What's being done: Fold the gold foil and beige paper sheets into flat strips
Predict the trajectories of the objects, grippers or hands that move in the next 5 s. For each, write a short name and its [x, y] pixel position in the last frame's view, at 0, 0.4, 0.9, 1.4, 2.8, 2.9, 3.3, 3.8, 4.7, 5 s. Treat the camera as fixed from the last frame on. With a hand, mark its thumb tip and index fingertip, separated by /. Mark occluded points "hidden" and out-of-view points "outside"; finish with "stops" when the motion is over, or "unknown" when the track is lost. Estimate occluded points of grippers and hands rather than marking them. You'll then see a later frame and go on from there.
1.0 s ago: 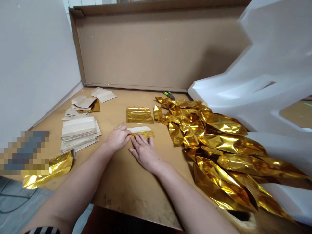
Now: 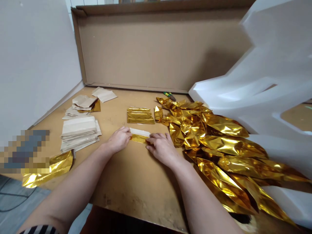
left hand: [128, 137]/[131, 140] [132, 139]/[133, 142] [139, 148]/[143, 141] [140, 151]/[144, 143] stops
right hand: [147, 145]/[144, 143] [153, 143]/[148, 140] [151, 141]/[144, 138] [151, 137]/[148, 139] [147, 137]/[149, 133] [148, 137]/[149, 133] [152, 136]/[151, 133] [146, 138]/[142, 138] [147, 138]/[142, 137] [149, 138]/[143, 136]

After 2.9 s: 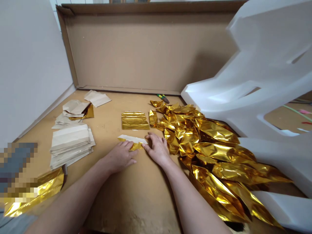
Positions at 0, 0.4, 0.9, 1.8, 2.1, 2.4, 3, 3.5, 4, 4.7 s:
left hand: [135, 161]/[137, 151] [135, 161]/[138, 151] [135, 160]/[138, 150] [136, 160]/[137, 151] [136, 160]/[138, 150] [136, 159]/[138, 150] [134, 155]/[138, 146] [120, 140]/[124, 133] [120, 140]/[125, 138] [121, 140]/[123, 144]
right hand: [143, 143]/[144, 139] [147, 142]/[145, 139] [140, 145]/[136, 145] [141, 145]/[136, 144] [143, 145]/[138, 143] [142, 144]/[140, 144] [144, 141]/[143, 139] [142, 142]/[138, 137] [141, 143]/[137, 142] [140, 144]/[138, 149]

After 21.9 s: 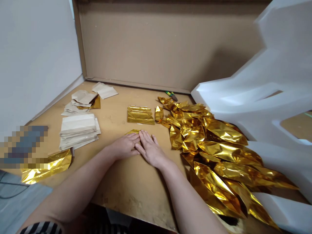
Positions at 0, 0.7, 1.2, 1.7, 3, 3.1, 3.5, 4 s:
left hand: [142, 152]/[146, 137] [130, 146]/[130, 140] [135, 143]/[135, 131] [136, 146]/[137, 133] [143, 150]/[138, 133] [142, 150]/[138, 133] [143, 151]/[138, 133] [144, 148]/[139, 133]

